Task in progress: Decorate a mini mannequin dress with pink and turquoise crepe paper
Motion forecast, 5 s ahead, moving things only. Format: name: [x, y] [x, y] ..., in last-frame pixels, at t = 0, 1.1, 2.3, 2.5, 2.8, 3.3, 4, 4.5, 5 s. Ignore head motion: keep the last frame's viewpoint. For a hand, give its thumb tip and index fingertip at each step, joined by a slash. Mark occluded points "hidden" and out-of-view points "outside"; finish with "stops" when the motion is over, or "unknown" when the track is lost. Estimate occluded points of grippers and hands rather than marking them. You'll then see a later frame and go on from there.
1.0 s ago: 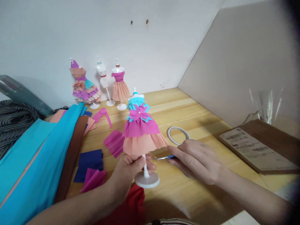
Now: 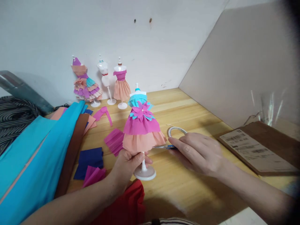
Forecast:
blue-handled thread snips: [169, 147] [172, 147] [168, 148] [168, 148] [170, 149] [172, 152] [172, 152] [172, 151] [177, 157]
right hand: [173, 147]/[169, 142] [174, 148]/[172, 143] [169, 149]/[169, 142] [170, 149]/[169, 142] [172, 149]/[170, 144] [175, 151]/[172, 146] [176, 151]/[173, 146] [175, 150]/[173, 149] [180, 155]/[176, 152]

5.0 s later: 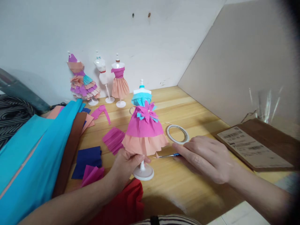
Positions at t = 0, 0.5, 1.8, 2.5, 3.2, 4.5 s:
blue-handled thread snips: [175, 155] [188, 172] [169, 152] [167, 151] [167, 152] [170, 151]
right hand: [178, 153]/[175, 150] [188, 168]/[185, 164] [170, 152]/[166, 144] [169, 152]/[167, 145] [169, 152]/[167, 145] [172, 151]/[169, 144]

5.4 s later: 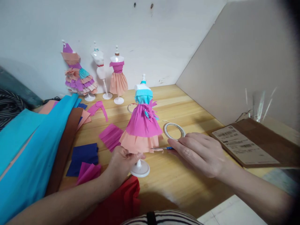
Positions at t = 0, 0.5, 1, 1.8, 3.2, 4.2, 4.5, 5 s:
mini mannequin in turquoise, pink and peach dress with flower: [142, 123] [142, 123] [136, 118] [149, 117] [150, 121] [145, 119] stops
blue-handled thread snips: [169, 148] [169, 148] [176, 152] [176, 160] [166, 156] [169, 161] [170, 164] [177, 172]
left hand: [144, 154]/[144, 158] [144, 154]/[144, 157] [144, 148]/[142, 145] [138, 152]/[137, 151] [140, 151]/[141, 148] [143, 152]/[141, 152] [140, 150]/[139, 152] [137, 149]/[133, 151]
right hand: [173, 145]/[170, 145] [174, 145]/[169, 145] [181, 152]/[176, 146] [179, 164]/[182, 170] [166, 157]/[166, 164] [173, 165]/[165, 168] [171, 170]/[177, 175] [178, 176]/[189, 180]

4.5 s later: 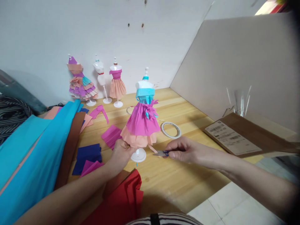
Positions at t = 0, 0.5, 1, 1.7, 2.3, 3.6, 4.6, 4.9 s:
mini mannequin in turquoise, pink and peach dress with flower: [142, 117] [142, 116] [144, 117] [146, 122] stops
blue-handled thread snips: [165, 153] [173, 161] [162, 146] [161, 150] [164, 151] stops
right hand: [166, 155]/[173, 162] [173, 163]/[184, 168] [163, 148]/[169, 157] [164, 151]/[157, 157] [166, 153]/[162, 158] [166, 152]/[168, 161] [166, 150]/[168, 159] [165, 149]/[167, 158]

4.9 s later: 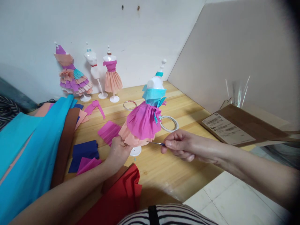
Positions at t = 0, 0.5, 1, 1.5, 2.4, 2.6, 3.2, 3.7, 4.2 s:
mini mannequin in turquoise, pink and peach dress with flower: [145, 116] [140, 113] [140, 122] [137, 127] [135, 125] [135, 125] [133, 125] stops
blue-handled thread snips: [163, 144] [161, 158] [167, 157] [160, 150] [155, 135] [156, 132] [153, 129] [148, 131] [146, 130]
left hand: [135, 142]/[135, 144] [135, 140]/[134, 143] [143, 144]/[143, 152] [140, 146]/[140, 154] [134, 138]/[135, 139] [134, 139]/[136, 141] [133, 138]/[134, 139] [135, 140]/[134, 140] [132, 138]/[133, 140]
right hand: [163, 143]/[165, 152] [163, 161]/[167, 167] [172, 160]/[168, 164] [162, 151]/[163, 159] [158, 138]/[153, 133] [158, 134]/[153, 129] [156, 130]/[152, 126] [150, 132]/[148, 128] [148, 130]/[146, 127]

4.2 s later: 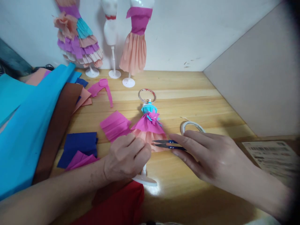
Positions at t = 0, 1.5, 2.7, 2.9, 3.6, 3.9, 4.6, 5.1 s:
blue-handled thread snips: [171, 144] [164, 142] [173, 145] [165, 143] [161, 147] stops
left hand: [145, 148]/[147, 152] [146, 149]/[146, 150] [147, 150]/[147, 151] [147, 151]/[149, 150] [150, 159]/[151, 153] [150, 158]/[151, 152] stops
right hand: [176, 148]/[171, 138] [176, 140]/[166, 140] [179, 148]/[172, 139] [174, 144]/[167, 139] [169, 148]/[164, 142] [167, 150]/[161, 139] [170, 151]/[160, 141] [170, 151]/[163, 147]

